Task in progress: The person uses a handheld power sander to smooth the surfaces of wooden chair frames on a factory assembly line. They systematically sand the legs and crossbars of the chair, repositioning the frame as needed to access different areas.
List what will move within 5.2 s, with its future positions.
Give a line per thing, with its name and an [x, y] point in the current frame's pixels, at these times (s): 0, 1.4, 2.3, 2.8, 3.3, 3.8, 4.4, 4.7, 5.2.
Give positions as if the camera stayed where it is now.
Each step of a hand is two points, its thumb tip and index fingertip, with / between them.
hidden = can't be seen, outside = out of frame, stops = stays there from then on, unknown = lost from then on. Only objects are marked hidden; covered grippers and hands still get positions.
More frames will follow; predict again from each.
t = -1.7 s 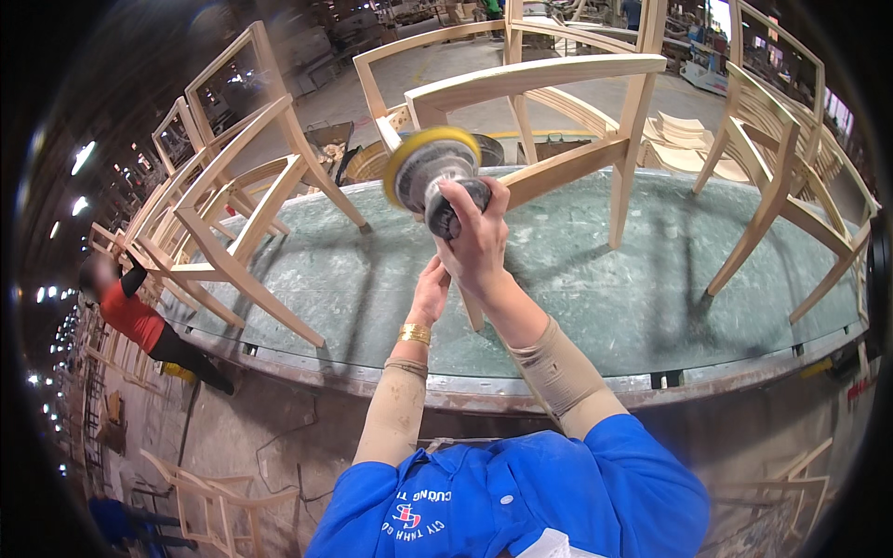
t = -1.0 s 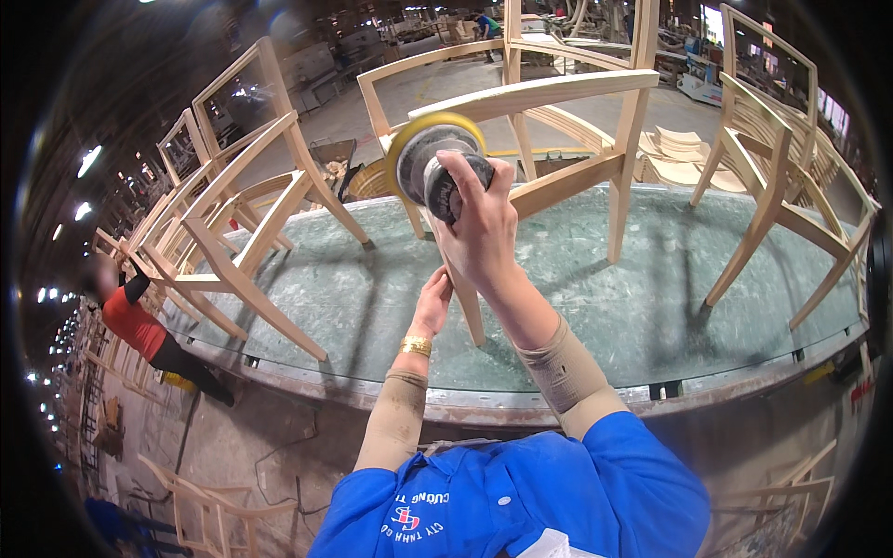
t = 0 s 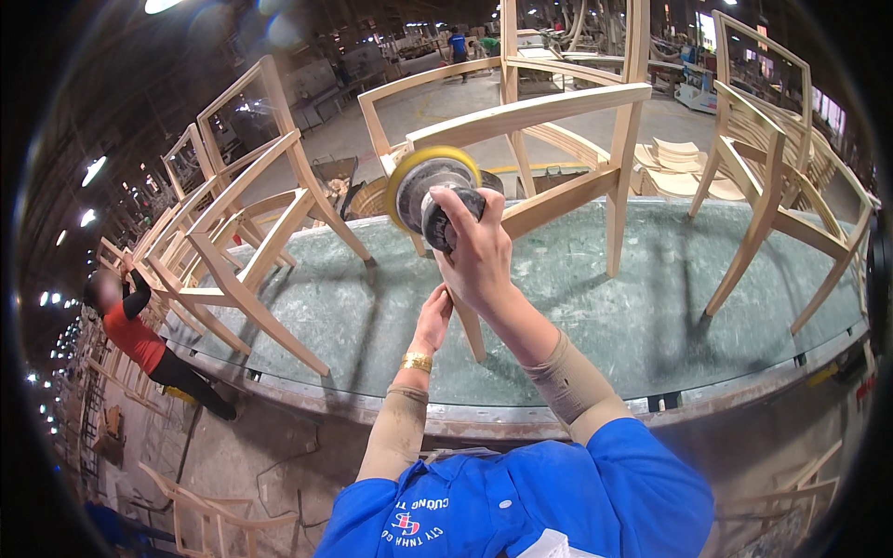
power sander with yellow pad: [437, 195] [472, 284] [597, 422] [613, 381] [580, 253] [587, 240] [627, 174] [628, 191] [669, 187]
wooden armchair frame: [511, 156] [506, 164] [489, 168] [511, 170] [543, 165] [538, 161] [540, 165] stops
left hand: [445, 290]/[454, 278] [423, 289]/[433, 281] [465, 253]/[467, 206] [572, 258]/[564, 220] [504, 235]/[505, 207] [509, 237]/[500, 212] [518, 239]/[509, 214] [527, 244]/[517, 218] [533, 249]/[522, 221]
right hand: [441, 233]/[432, 182] [485, 306]/[498, 251] [591, 428]/[639, 407] [604, 390]/[662, 385] [572, 277]/[575, 241] [582, 259]/[590, 220] [616, 214]/[635, 168] [618, 219]/[639, 173] [656, 213]/[689, 174]

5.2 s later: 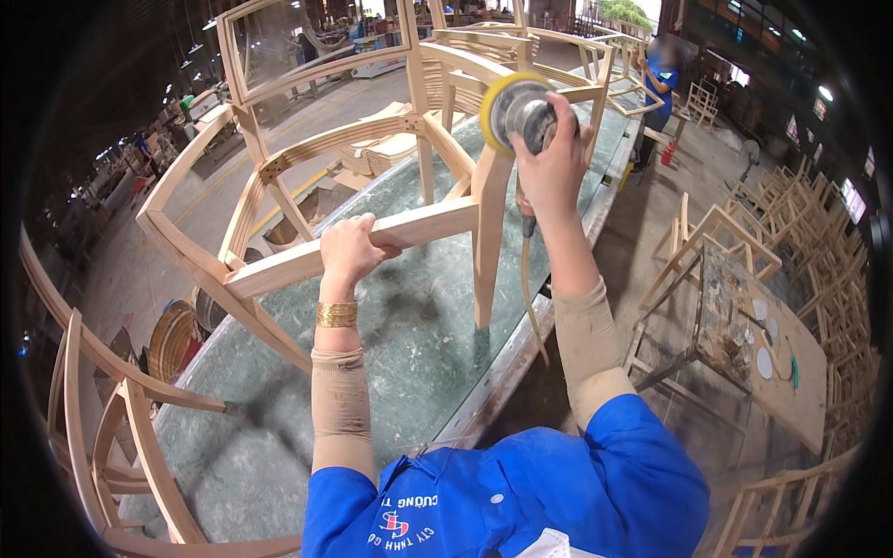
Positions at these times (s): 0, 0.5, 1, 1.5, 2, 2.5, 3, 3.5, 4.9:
power sander with yellow pad: [525, 117] [530, 136] [539, 112] [527, 152] [519, 174] [524, 181] [530, 151] [545, 118] [530, 315]
wooden armchair frame: [349, 176] [357, 167] [360, 166] [360, 164] [360, 162] [358, 162] [358, 158] [364, 156] [350, 175]
left hand: [398, 250]/[370, 235] [409, 245]/[381, 231] [411, 243]/[382, 228] [410, 242]/[382, 228] [410, 242]/[380, 227] [407, 242]/[377, 228] [408, 240]/[375, 228] [411, 237]/[380, 224] [401, 239]/[382, 214]
right hand: [516, 143]/[546, 100] [520, 153]/[549, 112] [526, 139]/[556, 97] [517, 177]/[544, 138] [508, 198]/[534, 161] [510, 209]/[537, 176] [511, 179]/[539, 142] [522, 142]/[552, 106] [530, 320]/[543, 281]

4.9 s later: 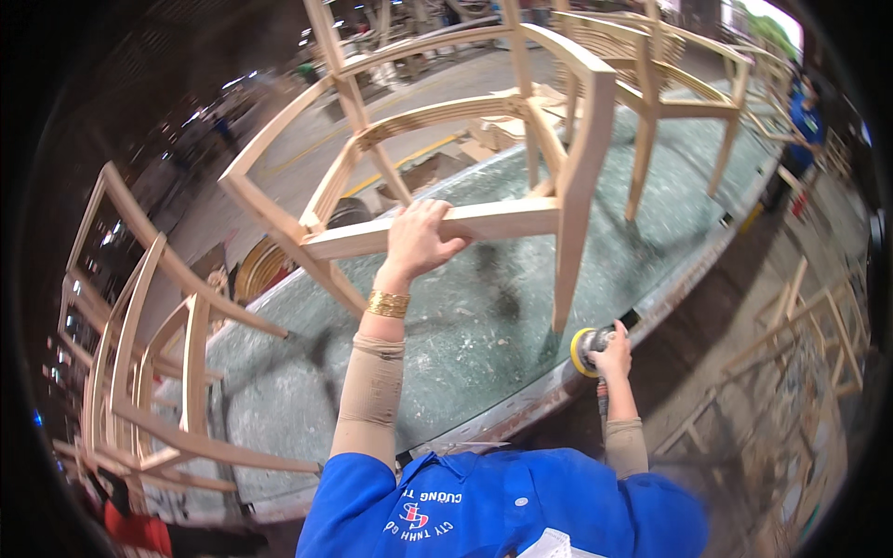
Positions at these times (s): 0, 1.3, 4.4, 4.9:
power sander with yellow pad: [592, 350] [603, 275] [578, 350] [582, 363]
wooden armchair frame: [435, 160] [444, 175] hidden [480, 323]
left hand: [462, 240]/[448, 210] [248, 219]/[221, 229] unknown
right hand: [590, 354]/[620, 318] [631, 241]/[644, 227] [588, 354]/[582, 318] [584, 367]/[583, 336]

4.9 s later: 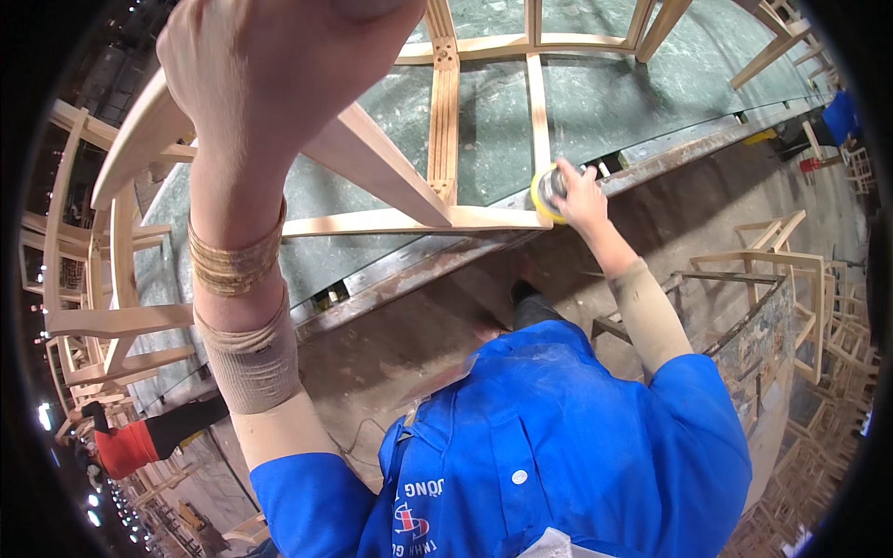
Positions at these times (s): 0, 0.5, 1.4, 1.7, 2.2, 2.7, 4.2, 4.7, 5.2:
power sander with yellow pad: [554, 193] [547, 191] [557, 188] [522, 190] [516, 196] [530, 198] [549, 188] [556, 190] [583, 197]
wooden armchair frame: [433, 119] [434, 126] [437, 140] [434, 136] [436, 135] [439, 138] [448, 137] [449, 144] [451, 134]
right hand: [557, 197]/[561, 160] [551, 197]/[553, 157] [557, 197]/[562, 157] [530, 203]/[531, 164] [522, 209]/[521, 169] [534, 208]/[534, 167] [549, 197]/[553, 156] [554, 197]/[560, 158] [582, 202]/[592, 163]

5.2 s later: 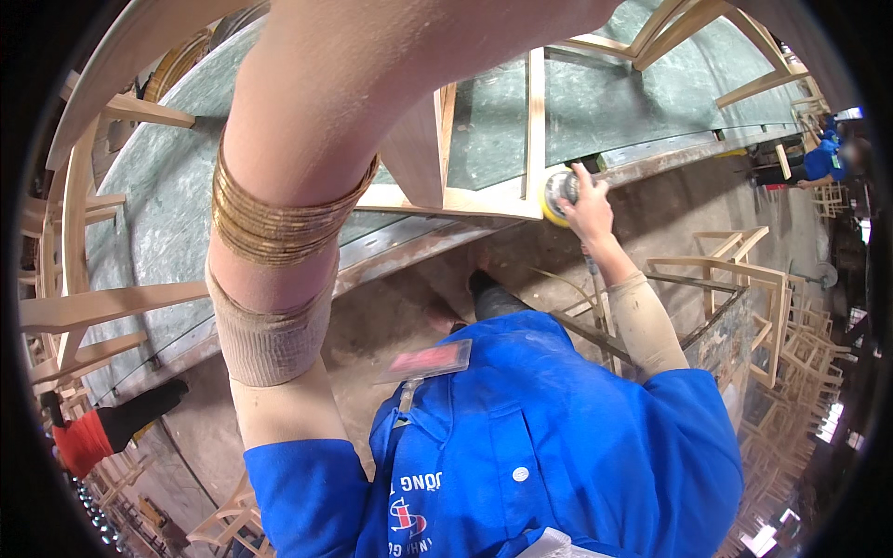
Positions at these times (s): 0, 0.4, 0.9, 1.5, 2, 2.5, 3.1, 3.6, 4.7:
power sander with yellow pad: [561, 195] [546, 200] [524, 159] [551, 188] [540, 187] [560, 182] [562, 224] [561, 210] [618, 312]
wooden armchair frame: [440, 119] [450, 122] [469, 108] [427, 165] [435, 152] [464, 123] [484, 109] [613, 60] outside
left hand: outside outside outside outside outside [595, 0]/outside outside unknown
right hand: [560, 201]/[575, 163] [544, 205]/[559, 166] [527, 167]/[533, 130] [554, 192]/[566, 152] [544, 194]/[556, 155] [560, 189]/[574, 151] [565, 240]/[556, 202] [575, 225]/[555, 189] [610, 324]/[658, 316]

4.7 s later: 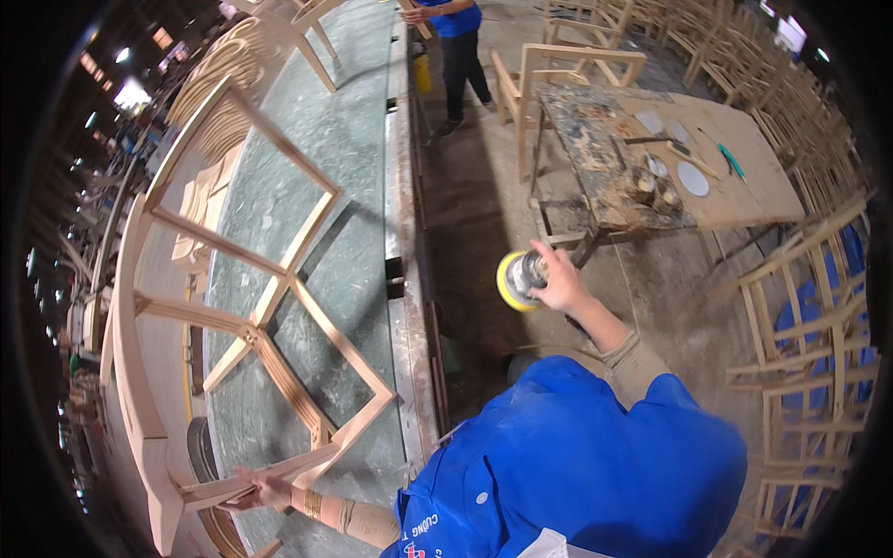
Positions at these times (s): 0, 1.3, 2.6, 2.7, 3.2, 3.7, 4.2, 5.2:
power sander with yellow pad: [525, 279] [690, 171] [690, 171] [690, 171] [690, 171] hidden hidden hidden
wooden armchair frame: [237, 328] [246, 304] [233, 340] [232, 338] [238, 351] [268, 372] [298, 387] [307, 396]
flat metal file: [618, 151] [620, 156] [467, 152] [461, 168] [443, 228] [415, 281] [382, 333] [382, 336]
left hand: [232, 465]/[214, 497] [226, 439]/[246, 487] [227, 447]/[239, 480] [223, 440]/[232, 472] [227, 433]/[232, 472] [235, 419]/[233, 460] [228, 426]/[220, 454] [227, 419]/[220, 447]
right hand: [532, 292]/[533, 240] [629, 158]/[630, 144] [474, 161]/[474, 161] [459, 170]/[462, 172] [437, 228]/[444, 232] [420, 283]/[421, 285] [398, 329]/[402, 321] [399, 326]/[398, 323]

